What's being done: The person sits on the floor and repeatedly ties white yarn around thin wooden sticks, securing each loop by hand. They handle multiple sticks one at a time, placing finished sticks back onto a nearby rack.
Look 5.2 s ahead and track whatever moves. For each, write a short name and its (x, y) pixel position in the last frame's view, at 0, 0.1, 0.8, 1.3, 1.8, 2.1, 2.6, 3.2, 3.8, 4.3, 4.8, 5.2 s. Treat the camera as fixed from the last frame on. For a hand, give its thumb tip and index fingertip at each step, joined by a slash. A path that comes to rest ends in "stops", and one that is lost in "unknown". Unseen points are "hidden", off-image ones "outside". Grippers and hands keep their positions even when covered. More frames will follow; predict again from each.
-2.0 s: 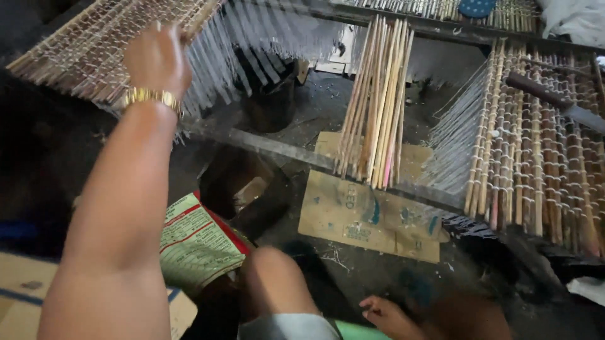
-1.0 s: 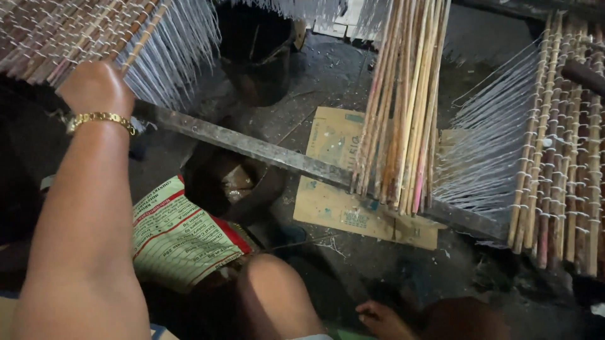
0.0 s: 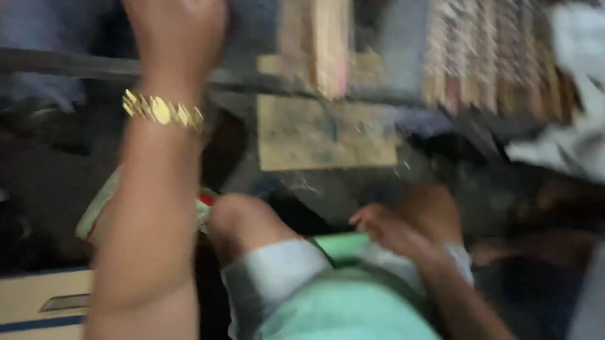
small bunch of white yarn strands: hidden hidden (407, 262) (397, 247) (322, 176) (353, 200) (352, 198) (352, 196) (348, 200) (334, 201) (263, 186) (251, 197)
knife with dark wooden handle: outside outside outside outside outside outside outside outside (498, 9) stops
dark stick loaded with thick white yarn: hidden hidden hidden outside outside outside outside outside outside (553, 105) (492, 167) (452, 208)
left hand: (283, 33)/(261, 24) (341, 86)/(322, 83) (387, 276)/(387, 263) (368, 238)/(371, 235) (340, 194)/(338, 194) (346, 194)/(347, 195) (357, 201)/(352, 202) (355, 200)/(350, 200) (349, 197)/(345, 203) (334, 201)/(330, 205) (258, 167)/(254, 168) (241, 189)/(244, 183)
right hand: (360, 221)/(357, 224) (396, 234)/(395, 236) (424, 270)/(426, 255) (385, 177)/(385, 164) (467, 111)/(463, 107) outside outside (532, 13)/(526, 9) (555, 78)/(559, 59) unknown

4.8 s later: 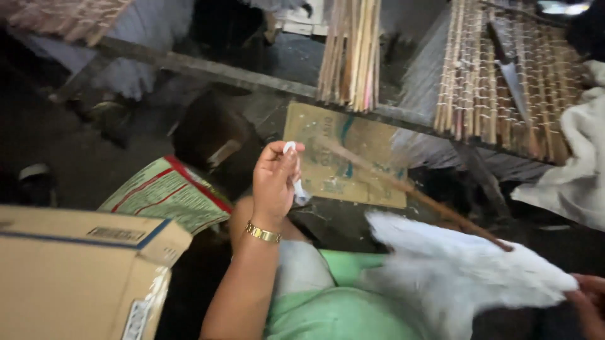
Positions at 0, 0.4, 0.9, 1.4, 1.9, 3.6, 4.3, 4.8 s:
small bunch of white yarn strands: (295, 170) (285, 171) (281, 176) (371, 211) hidden hidden hidden hidden
dark stick loaded with thick white yarn: (502, 211) (461, 246) (457, 247) (392, 224) (375, 214) hidden outside outside
handful of white yarn loops: hidden hidden hidden hidden (331, 199) (326, 219) (321, 201) (293, 195)
light wooden stick with pointed tip: hidden hidden hidden hidden hidden hidden (357, 35) (394, 128)
left hand: (294, 153)/(291, 154) (279, 163)/(283, 158) (274, 162)/(281, 160) (399, 233)/(396, 205) (337, 189)/(341, 180) (325, 205)/(320, 197) (328, 200)/(325, 194) (291, 176)/(287, 174)

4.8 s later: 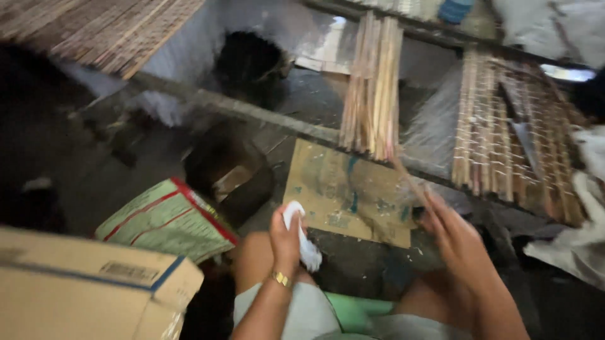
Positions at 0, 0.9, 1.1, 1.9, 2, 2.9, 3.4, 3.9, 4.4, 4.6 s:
handful of white yarn loops: (301, 231) (278, 198) (283, 199) (350, 228) (364, 248) (433, 274) (438, 302) (435, 307) (429, 292) (427, 297)
light wooden stick with pointed tip: (408, 178) (379, 241) (390, 248) (346, 216) (321, 170) (475, 295) (392, 257) (395, 242) (378, 238) (379, 239)
left hand: (299, 212)/(295, 209) (260, 180)/(264, 171) (274, 179)/(275, 172) (376, 232)/(379, 230) (396, 247)/(400, 253) (372, 242)/(386, 242) (433, 299)/(428, 291) (394, 258)/(402, 257) (395, 260)/(389, 264) (422, 286)/(413, 283)
right hand: (429, 218)/(424, 192) (474, 299)/(471, 288) (477, 296)/(471, 297) (437, 287)/(433, 280) (404, 285)/(400, 279) (430, 283)/(433, 262) (473, 286)/(468, 300) (448, 284)/(455, 283) (443, 283)/(454, 293) (441, 285)/(454, 297)

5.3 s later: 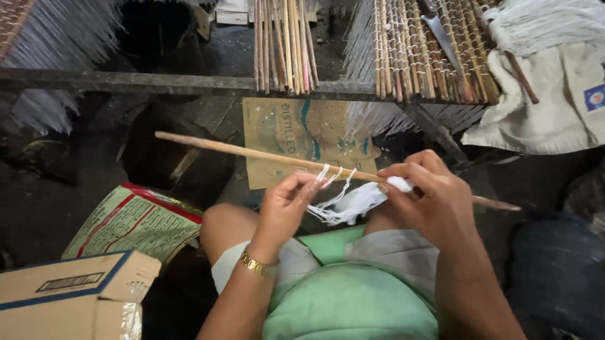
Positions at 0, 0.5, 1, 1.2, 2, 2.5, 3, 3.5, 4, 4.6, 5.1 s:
handful of white yarn loops: (364, 198) (358, 202) (377, 190) (380, 196) (379, 187) (369, 195) (373, 190) (370, 195) (371, 198) (364, 199) (358, 199)
light wooden stick with pointed tip: (336, 171) (313, 156) (356, 167) (373, 160) (378, 164) (305, 150) (276, 143) (275, 142) (262, 139) (256, 142) (254, 138)
left hand: (317, 182)/(322, 177) (294, 159)/(309, 178) (241, 146)/(243, 138) (245, 145)/(248, 136) (348, 158)/(358, 158) (365, 185)/(362, 181) (364, 187)/(352, 189) (365, 184)/(356, 170) (359, 184)/(356, 182) (356, 180)/(359, 182) (338, 177)/(342, 170)
right hand: (382, 185)/(388, 179) (368, 182)/(375, 182) (391, 178)/(386, 176) (395, 175)/(398, 168) (396, 173)/(394, 158) (389, 175)/(386, 172) (384, 175)/(390, 182) (385, 170)/(400, 189) (380, 176)/(399, 189) (371, 183)/(365, 166) (372, 179)/(371, 164)

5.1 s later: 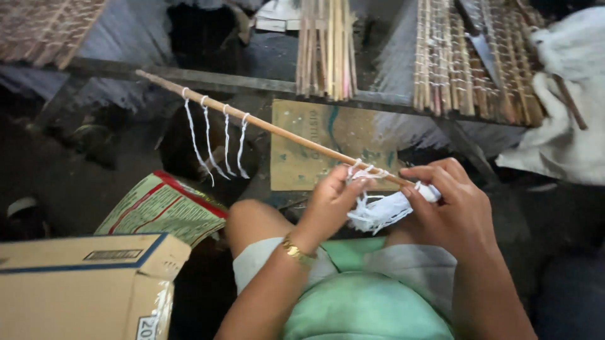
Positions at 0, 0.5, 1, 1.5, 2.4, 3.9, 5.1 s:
handful of white yarn loops: (389, 208) (397, 202) (390, 209) (435, 196) (405, 201) (397, 207) (415, 189)
light wooden stick with pointed tip: (293, 138) (289, 143) (293, 125) (341, 113) (264, 137) (272, 128) (307, 105)
left hand: (371, 184)/(374, 178) (359, 177)/(355, 174) (304, 149)/(313, 155) (283, 161)/(298, 177) (398, 196)/(393, 187) (385, 185)/(387, 179) (308, 173)/(320, 190)
right hand: (405, 189)/(405, 174) (409, 186)/(408, 177) (410, 183)/(409, 172) (461, 157)/(463, 149) (430, 189)/(427, 174) (426, 189)/(423, 200) (453, 163)/(459, 160)

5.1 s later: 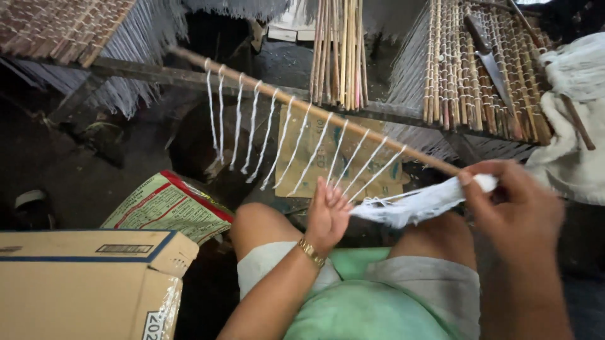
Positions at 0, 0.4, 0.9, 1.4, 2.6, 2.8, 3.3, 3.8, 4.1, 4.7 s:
handful of white yarn loops: (425, 201) (424, 200) (410, 213) (407, 213) (414, 216) (512, 242) (475, 274) (461, 270) stops
light wooden stick with pointed tip: (321, 113) (303, 127) (266, 136) (256, 131) (261, 146) (259, 147) (268, 140) (263, 127) (263, 103) (250, 115)
left hand: (318, 180)/(328, 197) (378, 198)/(382, 198) (396, 192)/(401, 194) (393, 204)/(392, 202) (357, 181)/(366, 179) (329, 171)/(340, 170) (354, 175)/(364, 173) (402, 192)/(408, 187) (394, 196)/(397, 192) (377, 185)/(385, 193)
right hand: (464, 177)/(469, 174) (462, 182)/(455, 177) (424, 204)/(430, 207) (424, 204)/(422, 209) (461, 223)/(461, 209) (585, 254)/(581, 236) (413, 257)/(413, 244) (420, 205)/(409, 189) (432, 200)/(419, 186) (430, 201)/(417, 190)

